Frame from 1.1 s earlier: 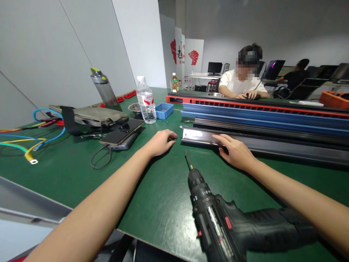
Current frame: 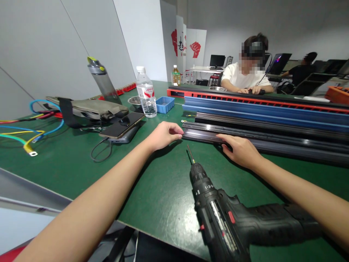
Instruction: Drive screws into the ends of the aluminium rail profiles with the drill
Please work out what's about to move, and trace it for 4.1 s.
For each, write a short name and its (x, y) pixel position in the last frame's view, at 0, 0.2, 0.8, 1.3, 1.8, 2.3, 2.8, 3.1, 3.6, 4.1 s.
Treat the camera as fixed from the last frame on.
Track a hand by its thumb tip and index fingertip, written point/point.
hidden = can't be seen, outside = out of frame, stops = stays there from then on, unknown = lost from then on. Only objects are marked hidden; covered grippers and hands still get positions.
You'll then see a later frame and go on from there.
black cordless drill: (233, 219) (233, 219) (233, 219) (221, 219) (233, 217) stops
short yellow-green ground wire: hidden hidden (161, 132) (161, 132) (165, 134) (169, 135) (180, 133) (180, 133) (182, 134) (183, 134)
left hand: (184, 138)/(182, 136) (188, 144)/(185, 141) (191, 147)/(188, 143) (192, 145)/(189, 144) (184, 133)/(184, 134) (165, 136)/(169, 135) (177, 134)/(178, 135) (180, 134)/(180, 134) (181, 136)/(180, 137) (181, 136)/(180, 138)
right hand: (224, 145)/(215, 137) (224, 148)/(216, 143) (245, 243)/(213, 211) (243, 224)/(199, 199) (243, 229)/(204, 181) (229, 138)/(229, 129) (230, 136)/(230, 129) (230, 137)/(232, 131) stops

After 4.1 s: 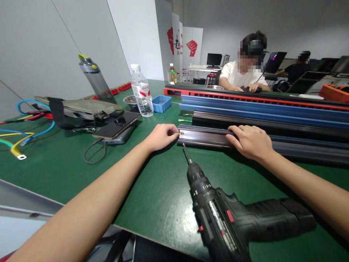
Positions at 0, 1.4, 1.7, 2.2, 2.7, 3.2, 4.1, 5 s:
dark grey aluminium rail: (268, 146) (268, 146) (268, 147) (267, 148) (263, 146) (260, 146) stops
black cordless drill: (232, 218) (232, 218) (232, 218) (232, 218) (232, 218) (220, 220) (211, 200) (213, 201)
right hand: (227, 135)/(230, 130) (226, 137)/(229, 130) (226, 136)/(229, 130) (224, 139)/(229, 131) (223, 143)/(225, 132) (252, 220)/(209, 195) (233, 198)/(206, 175) (238, 200)/(205, 176)

